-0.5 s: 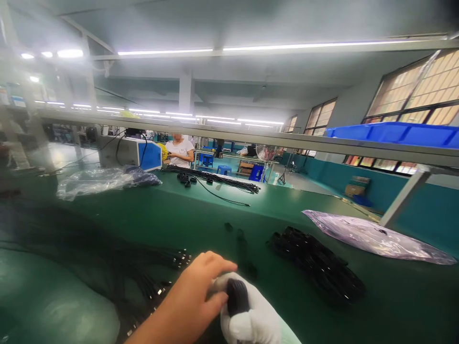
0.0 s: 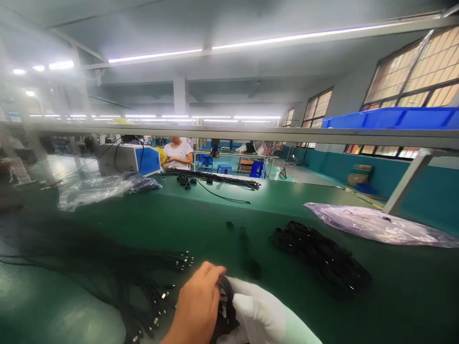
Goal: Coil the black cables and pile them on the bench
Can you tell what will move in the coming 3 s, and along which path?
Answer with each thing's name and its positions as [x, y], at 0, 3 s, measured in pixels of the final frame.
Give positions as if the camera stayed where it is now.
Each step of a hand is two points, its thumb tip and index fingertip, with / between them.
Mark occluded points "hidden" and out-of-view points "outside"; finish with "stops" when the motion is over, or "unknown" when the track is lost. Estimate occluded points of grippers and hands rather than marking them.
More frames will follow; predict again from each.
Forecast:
left hand: [212, 285]/[229, 274] [150, 230]/[163, 226]
right hand: [230, 306]/[208, 284] [214, 284]/[194, 295]

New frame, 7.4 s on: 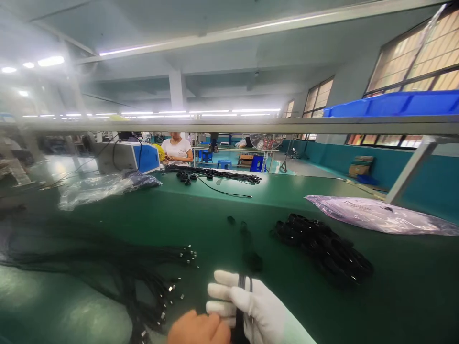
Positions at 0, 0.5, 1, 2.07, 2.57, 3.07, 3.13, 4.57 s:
black cable: [241, 308] [237, 308] [235, 313] [235, 326] [241, 330] [232, 306] [234, 306] [228, 314]
right hand: [235, 288]/[223, 279] [245, 302]/[235, 301] [227, 291]/[217, 283] unknown

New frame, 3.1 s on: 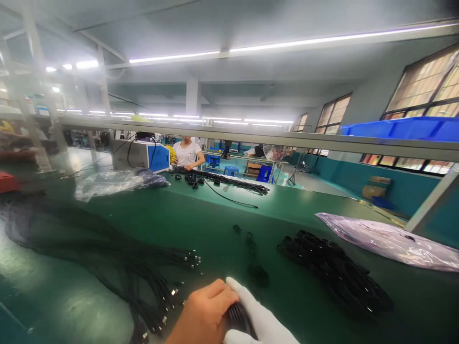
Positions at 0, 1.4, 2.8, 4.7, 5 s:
black cable: [240, 321] [233, 329] [255, 308] [240, 314] [245, 306]
left hand: [221, 311]/[241, 312] [219, 311]/[219, 300] [224, 292]/[233, 274] outside/[244, 302] [225, 320]/[231, 329]
right hand: [240, 339]/[232, 283] [219, 330]/[213, 329] [248, 306]/[240, 304] [230, 322]/[227, 278] [233, 332]/[230, 295]

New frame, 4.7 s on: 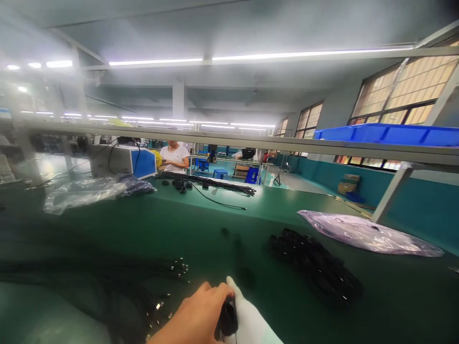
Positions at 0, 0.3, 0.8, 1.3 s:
black cable: [227, 317] [232, 308] [241, 303] [224, 309]
left hand: outside/[231, 305] [212, 325]/[219, 334] [215, 285]/[224, 278] [213, 283]/[229, 273]
right hand: [218, 327]/[216, 282] [220, 337]/[217, 300] [231, 339]/[220, 294] [234, 309]/[209, 299]

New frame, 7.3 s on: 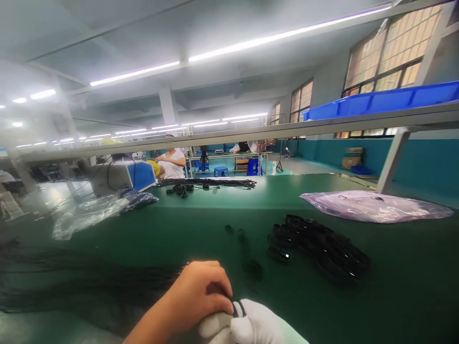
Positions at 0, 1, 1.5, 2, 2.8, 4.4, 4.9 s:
black cable: [237, 311] [232, 323] [227, 327] [230, 325] [227, 327] hidden [232, 340]
left hand: [232, 299]/[231, 302] [215, 305]/[219, 314] [221, 339]/outside [196, 313]/[201, 325] [225, 337]/[213, 333] unknown

